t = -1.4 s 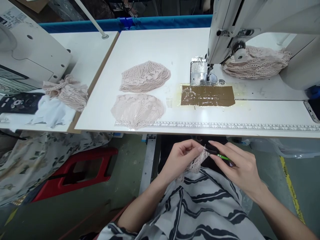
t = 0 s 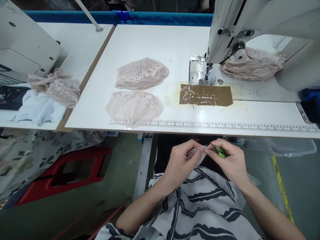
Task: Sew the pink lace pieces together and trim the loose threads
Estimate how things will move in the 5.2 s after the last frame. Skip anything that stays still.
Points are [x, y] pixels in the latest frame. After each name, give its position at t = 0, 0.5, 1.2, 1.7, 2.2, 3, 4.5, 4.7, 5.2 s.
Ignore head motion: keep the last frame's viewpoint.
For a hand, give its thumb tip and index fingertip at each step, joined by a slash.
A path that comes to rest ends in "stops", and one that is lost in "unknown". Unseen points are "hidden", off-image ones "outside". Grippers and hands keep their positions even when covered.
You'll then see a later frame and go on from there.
pink lace piece: [200, 155] [200, 155] [206, 150] [204, 170] [202, 165] [206, 167] [209, 159] [211, 154] [201, 151]
green and black thread snips: [219, 152] [221, 156] [225, 146] [250, 148] [246, 149] [238, 159] [234, 145] [237, 146] [240, 167]
left hand: [203, 148]/[203, 154] [203, 147]/[203, 155] [208, 150]/[204, 157] [213, 160]/[202, 166] [211, 160]/[205, 161] [216, 161]/[205, 165] [212, 175]/[204, 174] [214, 165]/[207, 165] [202, 152]/[203, 159]
right hand: [206, 151]/[209, 154] [208, 155]/[208, 150] [219, 143]/[214, 142] [233, 145]/[231, 146] [231, 152]/[230, 161] [221, 162]/[219, 156] [221, 144]/[225, 150] [221, 145]/[223, 149] [220, 171]/[218, 174]

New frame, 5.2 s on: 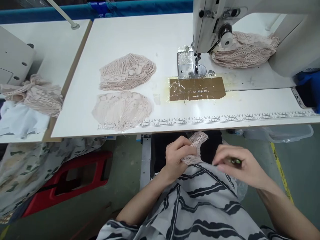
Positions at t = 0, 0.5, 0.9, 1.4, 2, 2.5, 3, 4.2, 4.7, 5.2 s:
pink lace piece: [195, 148] [200, 143] [203, 153] [205, 172] [202, 149] [201, 153] [192, 154] [200, 150] [198, 155] [196, 150]
green and black thread snips: [235, 161] [217, 153] [224, 148] [219, 159] [263, 150] [223, 148] [211, 169] [226, 135] [217, 144] [222, 146]
left hand: [196, 150]/[197, 156] [198, 153]/[199, 160] [201, 153]/[201, 161] [206, 159]/[200, 166] [196, 154]/[195, 161] [197, 158]/[198, 164] [195, 148]/[197, 145] [206, 167]/[197, 165] [203, 164]/[200, 163] [202, 158]/[197, 161]
right hand: [216, 167]/[214, 170] [203, 151]/[202, 152] [211, 147]/[210, 151] [213, 151]/[214, 156] [266, 153]/[254, 149] [207, 147]/[208, 152] [198, 166]/[199, 154] [212, 132]/[210, 133] [201, 150]/[202, 142] [208, 146]/[209, 131]

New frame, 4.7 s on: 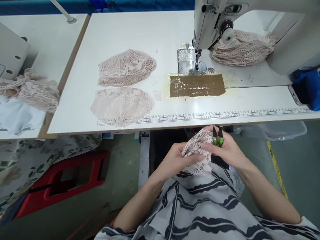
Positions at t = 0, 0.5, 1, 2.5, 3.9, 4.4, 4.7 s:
green and black thread snips: [218, 138] [222, 140] [217, 150] stops
left hand: [204, 158]/[201, 158] [204, 152]/[198, 155] [202, 149]/[196, 156] stops
right hand: [202, 145]/[202, 137] [209, 140]/[210, 125] [212, 150]/[210, 140] stops

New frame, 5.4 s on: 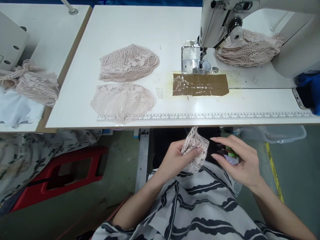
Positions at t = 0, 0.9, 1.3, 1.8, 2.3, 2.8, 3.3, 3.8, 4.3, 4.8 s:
pink lace piece: [196, 149] [196, 147] [196, 147] [197, 148] [190, 144] [193, 146] [194, 148] [198, 153] [191, 147] [192, 148]
green and black thread snips: [230, 153] [241, 143] [227, 150] [227, 155] [224, 160] [223, 143] [222, 145] [222, 148] [218, 148] [214, 151]
left hand: [205, 148]/[199, 155] [203, 145]/[196, 154] [204, 146]/[196, 154] [204, 149]/[199, 155] [197, 145]/[190, 152] [199, 145]/[194, 153] [200, 153]/[198, 156] [200, 153]/[191, 157] [194, 146]/[189, 148] [194, 147]/[191, 149]
right hand: [213, 152]/[211, 142] [225, 143]/[223, 148] [211, 150]/[211, 151] [213, 156]/[206, 160] [217, 158]/[214, 163] [206, 147]/[206, 145] [210, 145]/[209, 148] [211, 151]/[208, 155] [213, 148]/[202, 139] [210, 151]/[199, 139]

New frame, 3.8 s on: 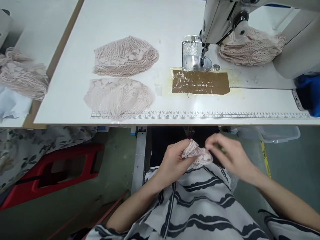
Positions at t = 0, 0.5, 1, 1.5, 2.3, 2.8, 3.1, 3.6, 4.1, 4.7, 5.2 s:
pink lace piece: [197, 153] [190, 148] [191, 148] [190, 148] [191, 149] [192, 150] [194, 151] [188, 146] stops
green and black thread snips: [222, 149] [217, 149] [214, 152] [212, 150] [214, 151] [220, 153] [223, 147] [211, 145] [208, 139] [217, 134] [212, 133]
left hand: [199, 153]/[190, 158] [193, 147]/[188, 148] [193, 148]/[190, 149] [194, 148]/[189, 150] [193, 148]/[188, 151] [193, 149]/[189, 152] [196, 150]/[193, 153] [191, 150]/[195, 151] [189, 147]/[185, 149] [194, 153]/[181, 155] [195, 154]/[185, 152]
right hand: [211, 152]/[208, 156] [212, 149]/[201, 139] [209, 152]/[198, 140] [210, 152]/[200, 140] [211, 152]/[201, 138] [208, 152]/[200, 138] [207, 144]/[206, 147] [198, 147]/[190, 131] [193, 149]/[193, 143] [200, 141]/[204, 138] [196, 142]/[201, 134]

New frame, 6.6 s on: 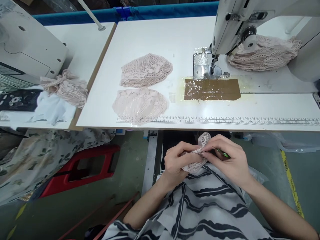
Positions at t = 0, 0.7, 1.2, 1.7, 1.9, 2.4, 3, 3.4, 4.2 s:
pink lace piece: [199, 154] [200, 153] [200, 154] [202, 156] [202, 155] [204, 159] [203, 158] [197, 162] [196, 160]
green and black thread snips: [223, 154] [227, 155] [229, 150] [224, 149] [228, 146] [221, 150] [222, 148] [227, 145] [218, 148]
left hand: [202, 160]/[203, 160] [202, 158]/[204, 160] [202, 156]/[204, 159] [205, 158]/[206, 160] [204, 158]/[206, 161] [204, 156]/[207, 162] [203, 154]/[207, 164] [202, 159]/[203, 167] [201, 158]/[203, 165]
right hand: [205, 152]/[203, 153] [211, 153]/[206, 150] [215, 147]/[212, 149] [213, 147]/[211, 149] [215, 146]/[214, 147] [213, 149]/[207, 148] [213, 146]/[211, 150] [216, 148]/[217, 152] [205, 154]/[208, 156]

